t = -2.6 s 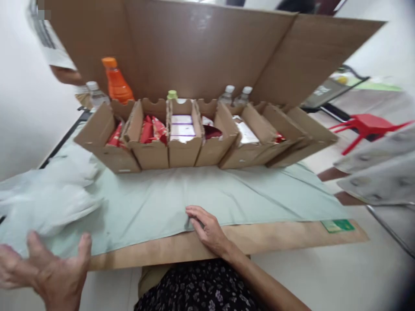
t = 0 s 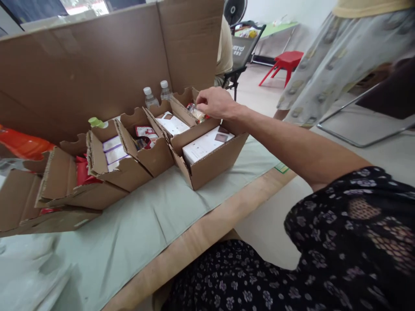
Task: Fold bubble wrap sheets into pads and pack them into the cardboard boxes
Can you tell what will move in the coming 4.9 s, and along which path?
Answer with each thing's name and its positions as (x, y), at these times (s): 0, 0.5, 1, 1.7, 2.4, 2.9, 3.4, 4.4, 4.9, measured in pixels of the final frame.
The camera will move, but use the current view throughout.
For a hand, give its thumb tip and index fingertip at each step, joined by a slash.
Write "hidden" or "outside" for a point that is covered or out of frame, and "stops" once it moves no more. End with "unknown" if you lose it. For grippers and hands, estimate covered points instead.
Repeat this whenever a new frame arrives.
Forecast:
cardboard box with white carton: (211, 153) (211, 153) (211, 153) (206, 149) (189, 152) (184, 153) stops
narrow bubble wrap strip: (32, 285) (32, 285) (32, 285) (32, 285) (32, 285) (32, 285) (18, 299) (141, 237) (165, 227)
right hand: (199, 107)/(196, 107) (185, 120)/(186, 115) (201, 90)/(205, 103) (218, 164)/(220, 156) (198, 178)/(200, 170) unknown

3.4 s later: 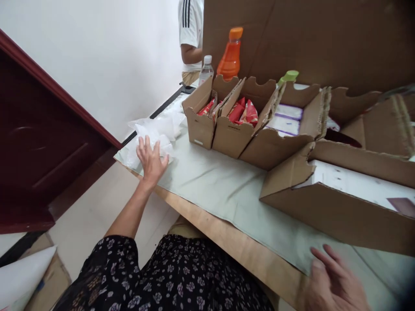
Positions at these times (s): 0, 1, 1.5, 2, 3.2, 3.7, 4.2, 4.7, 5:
narrow bubble wrap strip: (156, 147) (228, 204) (242, 219) (239, 220) (157, 187) (158, 184) (159, 177) (161, 165) (160, 152)
wide bubble wrap sheet: hidden hidden hidden hidden (158, 123) (154, 131) (148, 115) (146, 78) (178, 78)
left hand: (166, 157)/(163, 146) (208, 180)/(208, 177) (208, 212)/(206, 189) unknown
right hand: (314, 262)/(314, 247) (266, 257)/(263, 253) (295, 244)/(290, 237) (262, 241)/(259, 236) (181, 138)/(174, 123) (179, 152)/(172, 142) (166, 120)/(165, 99) (167, 77)/(169, 47) (224, 109)/(222, 59)

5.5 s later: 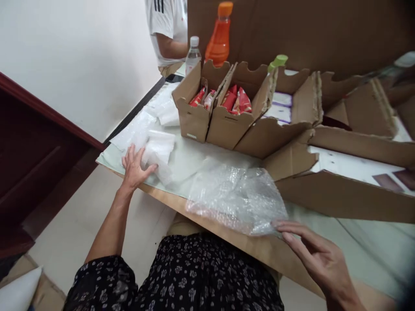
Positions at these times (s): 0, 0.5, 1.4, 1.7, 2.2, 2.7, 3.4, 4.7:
wide bubble wrap sheet: (235, 199) (273, 225) (290, 241) (302, 248) (288, 242) (285, 243) (305, 259) (292, 247)
left hand: (155, 164)/(145, 147) (155, 163)/(139, 144) (229, 229)/(231, 214) (259, 237)/(268, 223) (231, 234)/(238, 211) (233, 248)/(251, 246) (235, 237)/(235, 236) (235, 202)/(225, 202)
right hand: (281, 232)/(276, 232) (330, 282)/(320, 276) (389, 301)/(377, 296) (358, 286)/(357, 264) (366, 308)/(388, 294) outside/(328, 294) outside (373, 301)/(386, 306)

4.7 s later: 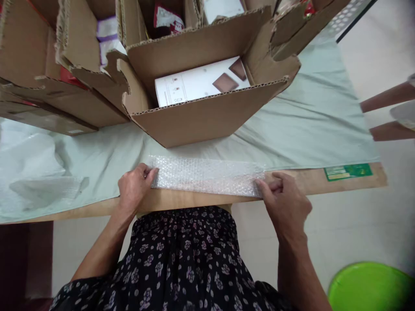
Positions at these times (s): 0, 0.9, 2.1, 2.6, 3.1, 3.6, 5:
wide bubble wrap sheet: (206, 176) (205, 173) (205, 187) (159, 180) (153, 181) (134, 186) (136, 171)
left hand: (153, 169)/(148, 173) (193, 196)/(190, 173) (150, 180)/(146, 180) (111, 145)/(114, 146) (146, 162)/(146, 144) (121, 211)/(144, 183) (145, 206)/(144, 195)
right hand: (259, 179)/(271, 175) (227, 184)/(226, 164) (247, 190)/(252, 186) (196, 211)/(190, 187) (161, 222)/(156, 214) (150, 221)/(146, 206) (155, 192)/(149, 190)

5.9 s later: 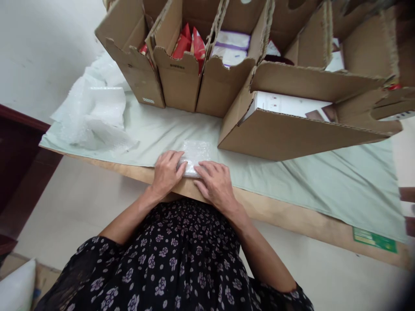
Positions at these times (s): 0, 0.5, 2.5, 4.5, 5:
cardboard box with white carton: (300, 114) (300, 114) (285, 128) outside outside
wide bubble wrap sheet: (194, 159) (196, 172) (258, 91) hidden hidden
left hand: (183, 163)/(184, 155) (199, 178)/(199, 170) (263, 120)/(256, 120) unknown
right hand: (196, 177)/(193, 168) (205, 181)/(205, 171) (245, 94)/(257, 94) unknown

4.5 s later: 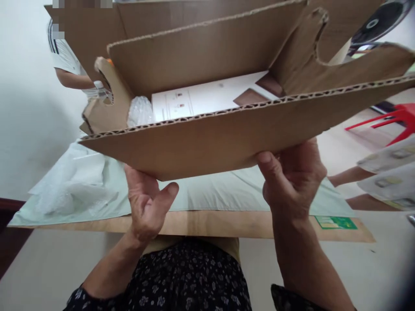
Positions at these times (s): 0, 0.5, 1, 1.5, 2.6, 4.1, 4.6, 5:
cardboard box with white carton: (224, 108) (305, 181) (309, 165) (307, 157) (289, 130) stops
cardboard box with cracker packet: (263, 119) (263, 119) (263, 119) (263, 119) (263, 119) (210, 155) (210, 153) (209, 151)
left hand: (180, 188)/(146, 144) (274, 245)/(272, 196) (276, 223)/(293, 206) (211, 188)/(216, 184) (210, 187)/(216, 185) (181, 173)/(173, 160) (107, 189)/(105, 184) (89, 185)/(87, 195)

